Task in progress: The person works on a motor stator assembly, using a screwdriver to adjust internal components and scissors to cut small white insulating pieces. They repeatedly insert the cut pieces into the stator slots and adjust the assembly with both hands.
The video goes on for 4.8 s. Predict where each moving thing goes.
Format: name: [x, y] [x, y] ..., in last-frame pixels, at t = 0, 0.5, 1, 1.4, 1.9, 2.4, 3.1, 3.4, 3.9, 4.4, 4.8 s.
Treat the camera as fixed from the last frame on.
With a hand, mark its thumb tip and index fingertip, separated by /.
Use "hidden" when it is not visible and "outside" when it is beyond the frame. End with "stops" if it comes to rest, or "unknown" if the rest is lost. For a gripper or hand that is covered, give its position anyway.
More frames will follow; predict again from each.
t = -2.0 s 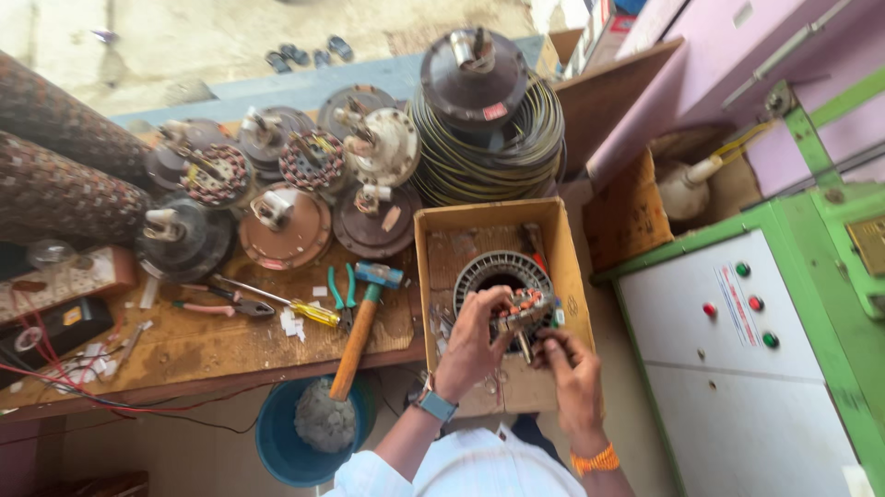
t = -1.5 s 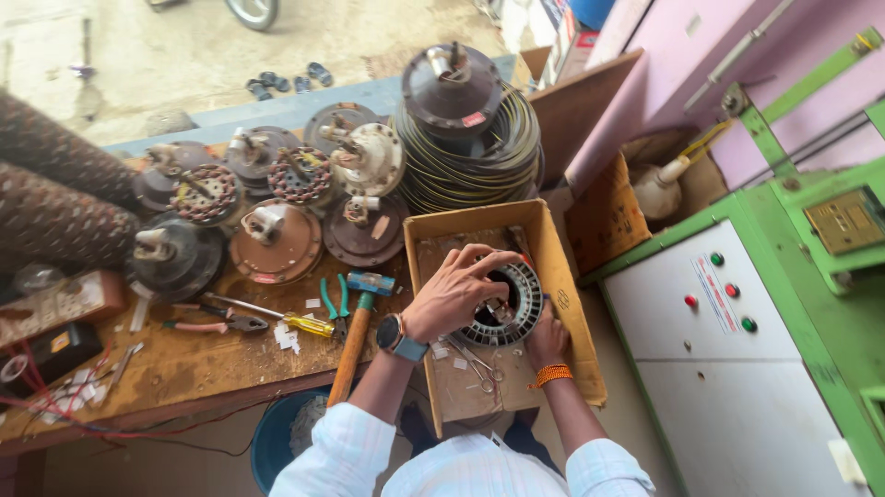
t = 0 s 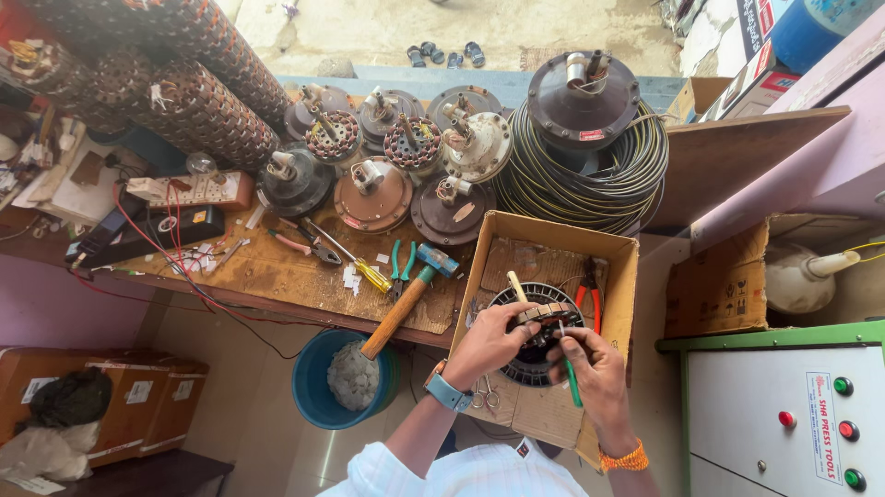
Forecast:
copper-wound stator with shaft: [539, 319] [544, 319] [543, 321] [535, 319] [544, 344] [545, 359] [544, 317] [546, 313] stops
green-handled screwdriver: [571, 373] [566, 383] [571, 385] [591, 391] hidden hidden [585, 367] stops
small white insulating piece: hidden hidden hidden hidden hidden hidden hidden [591, 353] [551, 334] stops
left hand: [536, 327]/[538, 307] [537, 331]/[546, 292] [538, 330]/[552, 297] [538, 335]/[550, 297] [522, 356]/[530, 308] [525, 369]/[535, 314] [532, 330]/[534, 284] [541, 322]/[547, 285] [538, 317]/[542, 293] [537, 319]/[545, 286] [540, 316]/[549, 297]
right hand: [566, 341]/[555, 337] [550, 343]/[546, 332] [547, 342]/[546, 334] [564, 351]/[565, 344] [620, 319]/[617, 309] [551, 354]/[556, 345] [632, 347]/[628, 335] [598, 352]/[598, 345] [551, 334]/[554, 335] [555, 329]/[562, 330] [552, 332]/[562, 334]

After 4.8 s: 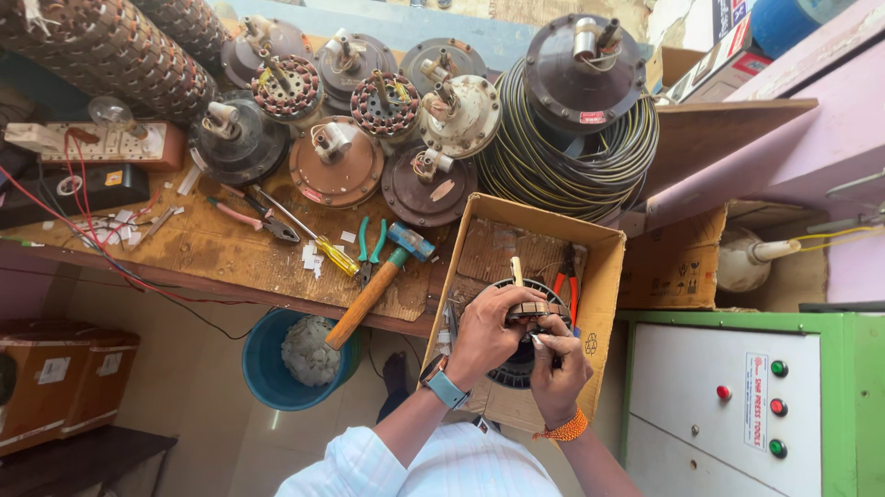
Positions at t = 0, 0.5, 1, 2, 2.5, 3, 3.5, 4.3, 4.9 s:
green-handled screwdriver: [562, 363] [562, 363] [562, 363] [599, 365] [620, 365] [738, 416] [612, 328] [604, 313] [600, 305]
small white insulating piece: [535, 340] [590, 339] [579, 383] hidden hidden hidden hidden hidden hidden
left hand: [528, 323]/[538, 304] [530, 325]/[534, 304] [537, 323]/[529, 303] [422, 344]/[425, 335] [430, 359]/[433, 349] [500, 335]/[502, 321] [528, 328]/[527, 284] [523, 326]/[531, 305] [526, 327]/[528, 302]
right hand: [537, 336]/[548, 339] [592, 344]/[592, 338] [575, 388]/[571, 381] [574, 357]/[578, 344] [605, 372]/[637, 358] [715, 407]/[734, 400] [603, 330]/[608, 306] [595, 313]/[603, 305] [594, 304]/[600, 296]

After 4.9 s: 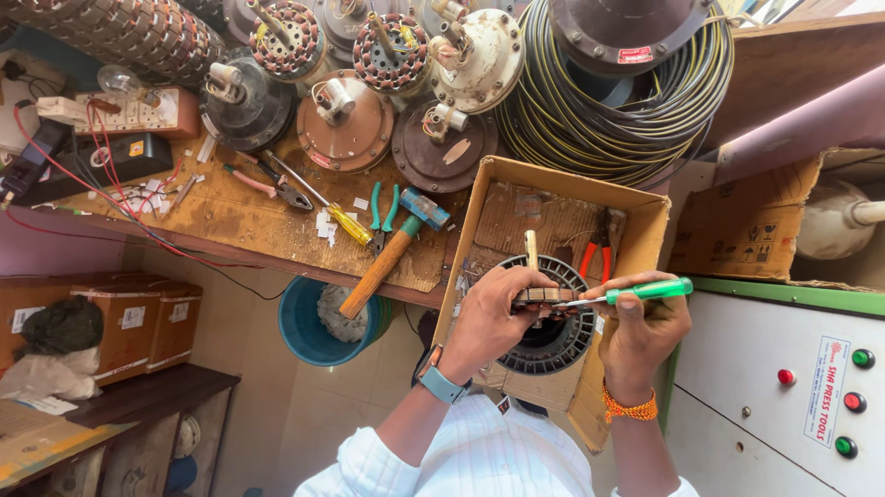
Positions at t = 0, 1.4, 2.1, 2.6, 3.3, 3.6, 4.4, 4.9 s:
copper-wound stator with shaft: [541, 300] [551, 292] [560, 294] [554, 289] [549, 284] [545, 287] [552, 313] [546, 307]
green-handled screwdriver: [636, 293] [624, 309] [603, 275] [616, 321] [533, 260] [511, 243] stops
left hand: [544, 311]/[548, 283] [548, 308]/[551, 282] [549, 308]/[549, 281] [540, 310]/[542, 285] [536, 298]/[534, 275] [538, 306]/[538, 282] [534, 338]/[539, 312] [541, 332]/[539, 310]
right hand: [628, 291]/[639, 278] [581, 304]/[591, 296] [557, 288]/[569, 262] [575, 325]/[586, 309] [609, 281]/[614, 259] [565, 304]/[552, 281] [559, 335]/[551, 282] [553, 330]/[558, 285]

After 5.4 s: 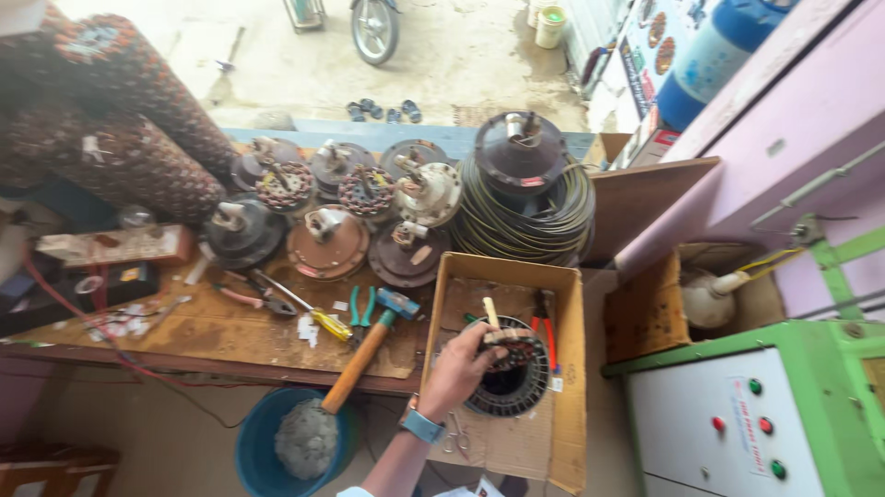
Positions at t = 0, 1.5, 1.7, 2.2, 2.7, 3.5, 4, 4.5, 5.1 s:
copper-wound stator with shaft: [506, 345] [499, 349] [500, 350] [504, 348] [503, 348] [515, 371] [510, 371] [507, 374] [503, 361]
left hand: [503, 351]/[497, 334] [504, 364]/[504, 332] [506, 359]/[506, 341] [511, 359]/[511, 343] [507, 360]/[510, 343] [515, 392]/[519, 357] [517, 389]/[502, 358] [515, 385]/[499, 365] [505, 372]/[493, 356]
right hand: [557, 461]/[549, 435] [525, 357]/[524, 348] [526, 361]/[525, 350] [523, 357]/[521, 347] [524, 365]/[516, 350] [532, 384]/[539, 353] [520, 387]/[520, 353] [519, 391]/[518, 358] [516, 377]/[524, 344]

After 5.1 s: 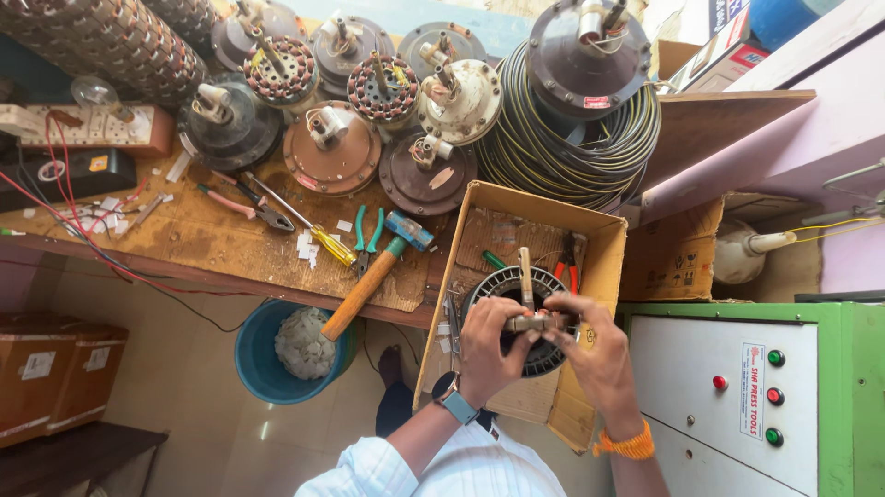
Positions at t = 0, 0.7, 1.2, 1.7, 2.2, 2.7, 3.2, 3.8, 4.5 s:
copper-wound stator with shaft: [534, 322] [530, 301] [533, 299] [533, 290] [536, 294] [522, 313] stops
green-handled screwdriver: [494, 260] [494, 260] [494, 260] [494, 260] [494, 260] [494, 260] [494, 260] [493, 270] [575, 309]
left hand: [533, 331]/[522, 313] [527, 313]/[530, 290] [517, 304]/[511, 277] [505, 286]/[497, 266] [498, 287]/[489, 268] [383, 312]/[383, 309] [357, 349]/[361, 349] [377, 406]/[379, 400] [527, 322]/[520, 289]
right hand: [544, 336]/[557, 300] [550, 325]/[544, 306] [547, 360]/[553, 333] [544, 321]/[537, 311] [550, 326]/[550, 305] [612, 361]/[605, 351] [686, 307]/[671, 303] [515, 261]/[519, 244] [579, 299]/[621, 251]

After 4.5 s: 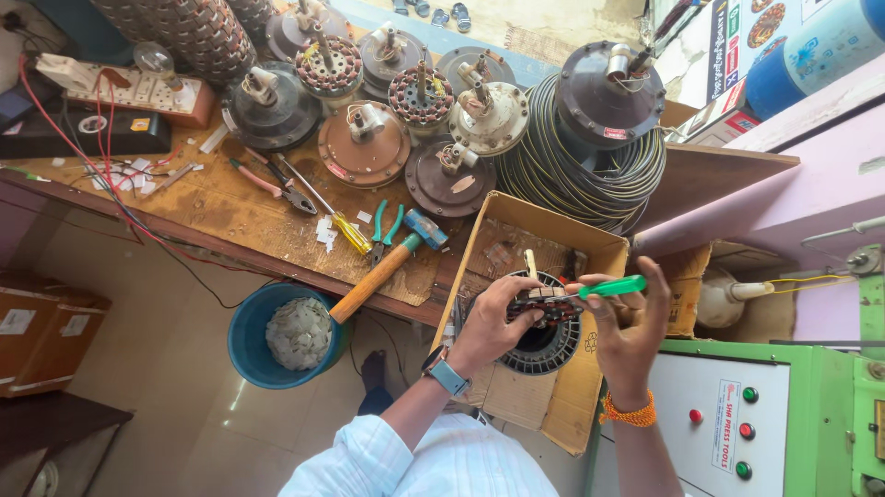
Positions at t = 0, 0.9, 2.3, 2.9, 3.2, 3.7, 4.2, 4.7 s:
green-handled screwdriver: [606, 289] [548, 300] [574, 264] [615, 308] [691, 296] [677, 339] [631, 330] [639, 276]
left hand: [541, 314]/[539, 283] [540, 306]/[534, 287] [543, 315]/[544, 284] [539, 306]/[546, 283] [531, 324]/[561, 317] [555, 360]/[588, 317] [537, 333]/[522, 282] [519, 320]/[534, 288]
right hand: [594, 296]/[638, 256] [542, 298]/[557, 276] [555, 278]/[555, 231] [593, 302]/[634, 275] [683, 286]/[696, 275] [668, 331]/[668, 326] [621, 322]/[613, 311] [618, 266]/[606, 256]

